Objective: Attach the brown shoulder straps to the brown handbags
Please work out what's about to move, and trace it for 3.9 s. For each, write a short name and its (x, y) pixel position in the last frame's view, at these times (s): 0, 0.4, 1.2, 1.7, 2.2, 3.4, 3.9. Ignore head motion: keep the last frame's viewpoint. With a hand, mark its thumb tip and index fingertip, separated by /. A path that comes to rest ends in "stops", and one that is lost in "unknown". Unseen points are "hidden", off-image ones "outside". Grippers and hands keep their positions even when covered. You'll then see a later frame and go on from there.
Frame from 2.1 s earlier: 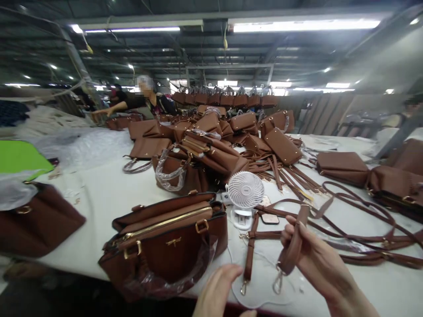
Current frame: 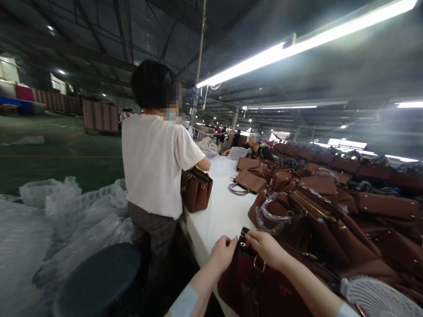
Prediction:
brown handbag with gold dragonfly emblem: (274, 284) (275, 289) (282, 293) (281, 294) (283, 294) (282, 280) (282, 280)
brown shoulder strap with gold clasps: (245, 238) (241, 237) (239, 241) (240, 242) (266, 247) outside outside
left hand: (236, 236)/(233, 248) (238, 238)/(235, 247) (234, 244)/(237, 244) (234, 242)/(236, 244) (232, 240)/(234, 244) outside outside
right hand: (247, 235)/(250, 248) (240, 231)/(244, 242) (238, 236)/(243, 246) (240, 238)/(245, 250) (281, 253)/(277, 252) outside outside

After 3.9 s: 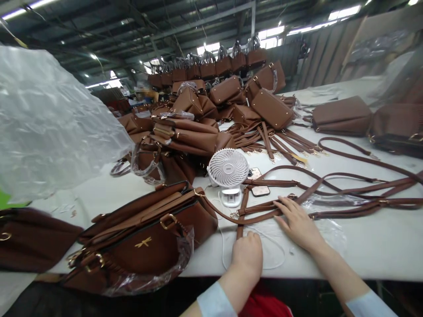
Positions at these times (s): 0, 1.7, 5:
brown shoulder strap with gold clasps: (221, 214) (71, 267) hidden
left hand: (253, 243)/(256, 242) outside unknown
right hand: (277, 216)/(275, 203) (84, 309)/(83, 315) unknown

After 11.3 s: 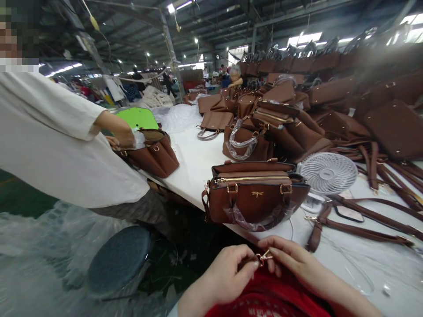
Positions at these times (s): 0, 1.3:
brown handbag with gold dragonfly emblem: (256, 196) (249, 182)
brown shoulder strap with gold clasps: (256, 260) (309, 178)
left hand: (256, 264)/(257, 271) (303, 170)/(296, 175)
right hand: (268, 247)/(258, 250) (306, 177)/(297, 180)

